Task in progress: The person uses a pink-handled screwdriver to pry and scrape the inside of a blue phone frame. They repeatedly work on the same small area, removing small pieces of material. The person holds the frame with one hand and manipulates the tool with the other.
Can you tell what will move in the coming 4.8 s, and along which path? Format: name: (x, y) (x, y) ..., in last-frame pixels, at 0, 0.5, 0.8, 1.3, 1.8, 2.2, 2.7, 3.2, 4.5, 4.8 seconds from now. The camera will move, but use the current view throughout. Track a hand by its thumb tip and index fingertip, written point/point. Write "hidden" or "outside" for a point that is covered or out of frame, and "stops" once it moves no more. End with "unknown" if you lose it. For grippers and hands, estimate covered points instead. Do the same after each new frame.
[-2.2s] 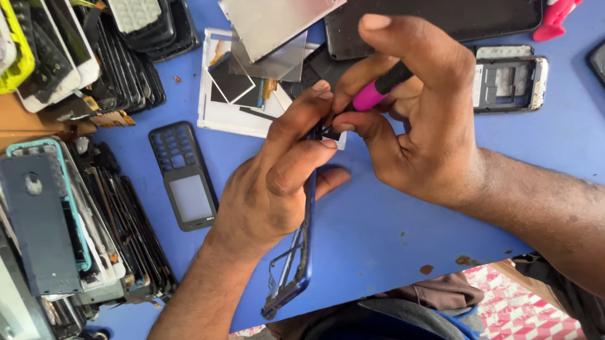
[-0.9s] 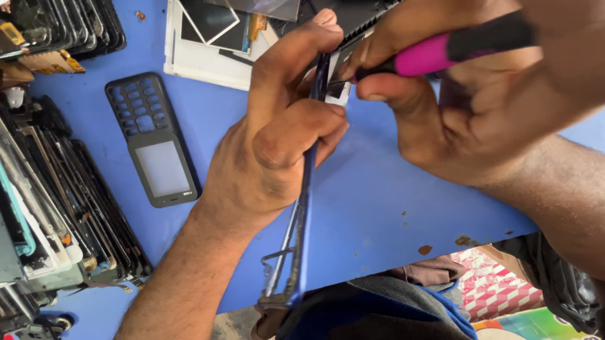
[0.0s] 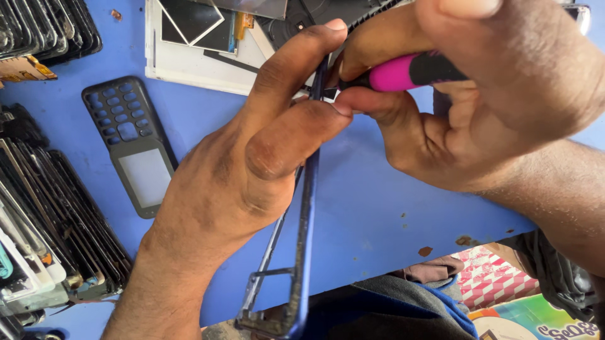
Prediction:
blue phone frame: (306, 196) (300, 195) (293, 189) (300, 187) (302, 185) (312, 188) (305, 189) (313, 188) (309, 180) (317, 181)
pink and black screwdriver: (399, 74) (388, 61) (390, 49) (399, 34) (398, 40) (406, 55) (357, 79) (409, 56) (428, 38) (442, 36)
left hand: (315, 117)/(312, 117) (314, 108)/(307, 117) (302, 109)/(306, 114) (305, 104)/(303, 112) (299, 105)/(306, 109) (299, 110)/(305, 115) (301, 119)/(299, 118) (288, 122)/(303, 121) (290, 120)/(302, 120) (297, 118)/(307, 110)
right hand: (373, 89)/(355, 69) (374, 85)/(360, 73) (377, 75)/(372, 82) (376, 68)/(422, 53) (370, 75)/(394, 74) (372, 71)/(364, 79) (359, 92)/(355, 51) (378, 75)/(377, 66) (357, 68)/(361, 64) (378, 76)/(376, 74)

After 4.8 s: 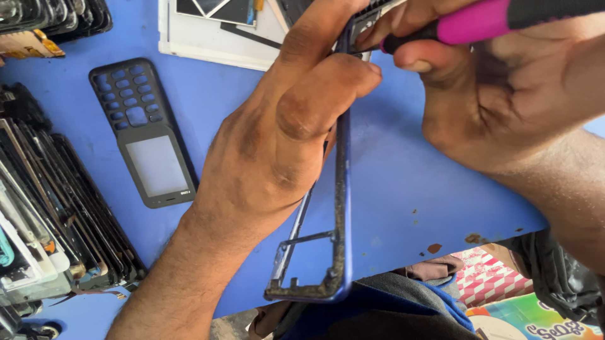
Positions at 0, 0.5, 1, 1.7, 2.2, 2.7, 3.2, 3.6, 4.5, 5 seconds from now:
blue phone frame: (340, 165) (352, 162) (345, 169) (340, 158) (285, 136) (277, 129) (270, 135) (269, 132) (273, 130) (275, 132)
pink and black screwdriver: (475, 22) (455, 45) (452, 52) (420, 40) (457, 24) (438, 39) (438, 31) (413, 40) (407, 54) (411, 45)
left hand: (319, 101)/(339, 88) (322, 107)/(341, 92) (335, 107)/(346, 83) (325, 105)/(349, 86) (347, 99)/(328, 61) (357, 107)/(326, 49) (356, 110)/(319, 51) stops
right hand: (404, 63)/(403, 60) (411, 57)/(402, 55) (413, 57)/(405, 64) (415, 50)/(409, 42) (409, 47)/(412, 52) (401, 52)/(414, 53) (407, 54)/outside (388, 60)/outside (371, 63)/outside (369, 58)/outside

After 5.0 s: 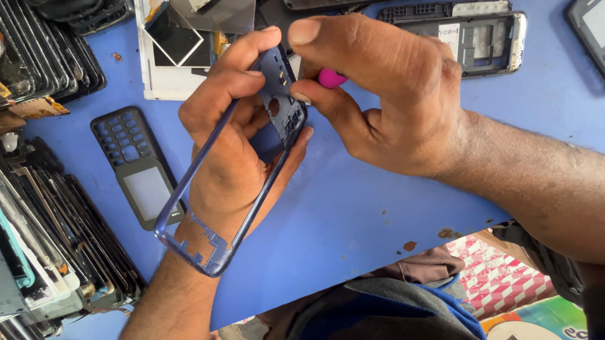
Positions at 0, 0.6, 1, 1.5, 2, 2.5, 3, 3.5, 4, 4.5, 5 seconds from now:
blue phone frame: (238, 159) (238, 161) (237, 163) (239, 166) (242, 166) (245, 168) (247, 171) (248, 171) (256, 168) (259, 169) (266, 164)
pink and black screwdriver: (331, 77) (335, 81) (335, 75) (328, 88) (334, 89) (341, 89) (338, 66) (348, 62) (330, 68) (321, 79) (331, 63)
left hand: (314, 128)/(254, 90) (312, 126)/(251, 94) (314, 130)/(252, 97) (312, 131)/(249, 98) (312, 133)/(255, 93) (315, 136)/(256, 100) (318, 139)/(259, 104) (316, 135)/(257, 103) (320, 130)/(259, 97) (310, 127)/(262, 100) (310, 120)/(277, 96)
right hand: (305, 90)/(307, 40) (301, 94)/(310, 54) (310, 90)/(315, 49) (300, 96)/(305, 58) (292, 115)/(298, 76) (298, 105)/(323, 57) (306, 76)/(339, 15) (298, 79)/(324, 7) (305, 82)/(312, 35) (291, 95)/(283, 19) (317, 82)/(313, 23)

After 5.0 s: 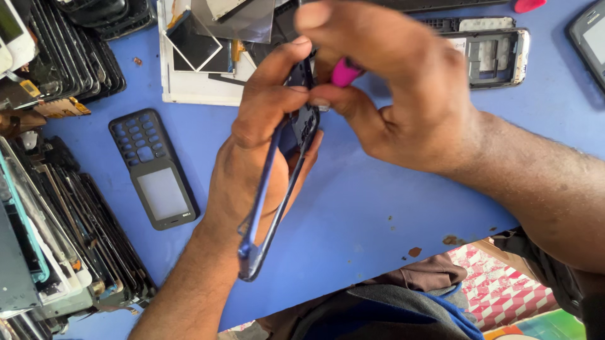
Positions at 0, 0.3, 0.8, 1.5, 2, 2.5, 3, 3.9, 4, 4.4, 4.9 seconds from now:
blue phone frame: (279, 165) (285, 166) (283, 165) (280, 164) (276, 162) (275, 160) (267, 158) stops
pink and black screwdriver: (345, 73) (390, 53) (384, 44) (355, 60) (372, 55) (363, 70) (355, 70) (346, 74) (361, 63) (363, 62) (372, 32)
right hand: (330, 91)/(331, 35) (330, 74)/(343, 49) (330, 63)/(349, 57) (339, 88)/(353, 17) (316, 77)/(347, 6) (329, 87)/(350, 23) (323, 96)/(344, 38) (315, 89)/(326, 33) (324, 81)/(342, 17) (333, 77)/(357, 15) (341, 55)/outside

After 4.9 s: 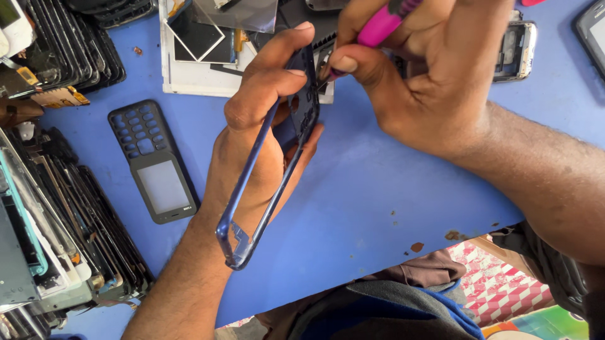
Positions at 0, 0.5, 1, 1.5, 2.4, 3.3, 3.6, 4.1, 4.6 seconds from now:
blue phone frame: (270, 156) (268, 158) (258, 150) (259, 146) (244, 144) (243, 148) (243, 145) (169, 151) (127, 159)
pink and black screwdriver: (380, 26) (368, 50) hidden hidden (375, 38) (368, 47) (362, 56) (377, 109) (379, 157)
left hand: (330, 130)/(291, 98) (328, 128)/(294, 96) (326, 123)/(283, 87) (327, 122)/(281, 83) (327, 122)/(271, 81) (327, 122)/(275, 84) (327, 123)/(274, 82) (297, 106)/(193, 87) (272, 116)/(135, 102)
right hand: (347, 50)/outside (331, 69)/(369, 12) (318, 100)/(337, 82) (321, 95)/(345, 72) (333, 57)/(358, 53) (331, 72)/(354, 57) (327, 80)/(355, 61) (342, 120)/(370, 80) (320, 134)/(299, 106)

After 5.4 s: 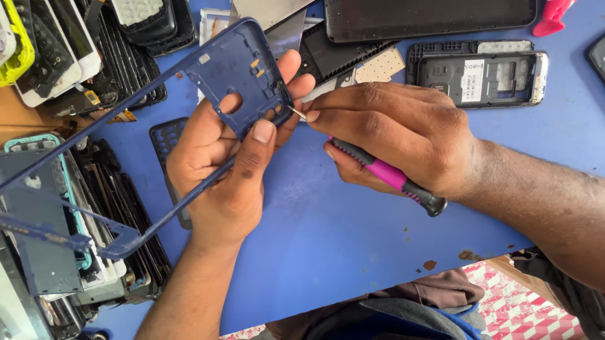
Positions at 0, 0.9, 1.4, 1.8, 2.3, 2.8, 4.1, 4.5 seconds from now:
blue phone frame: (147, 151) (172, 172) (188, 175) (193, 178) (195, 171) (201, 169) (194, 162) (201, 171)
pink and black screwdriver: (375, 167) (373, 170) (367, 175) (364, 178) (356, 182) (357, 179) (361, 165) (354, 179)
left hand: (263, 121)/(261, 77) (271, 130)/(263, 80) (284, 133)/(268, 77) (282, 132)/(273, 79) (280, 128)/(278, 72) (282, 128)/(288, 70) (277, 127)/(282, 79) (277, 132)/(281, 73)
right hand: (328, 145)/(318, 117) (330, 135)/(323, 115) (325, 129)/(320, 107) (319, 125)/(320, 107) (321, 120)/(316, 104) (310, 117)/(316, 104) (322, 119)/(313, 96) (312, 130)/(311, 105)

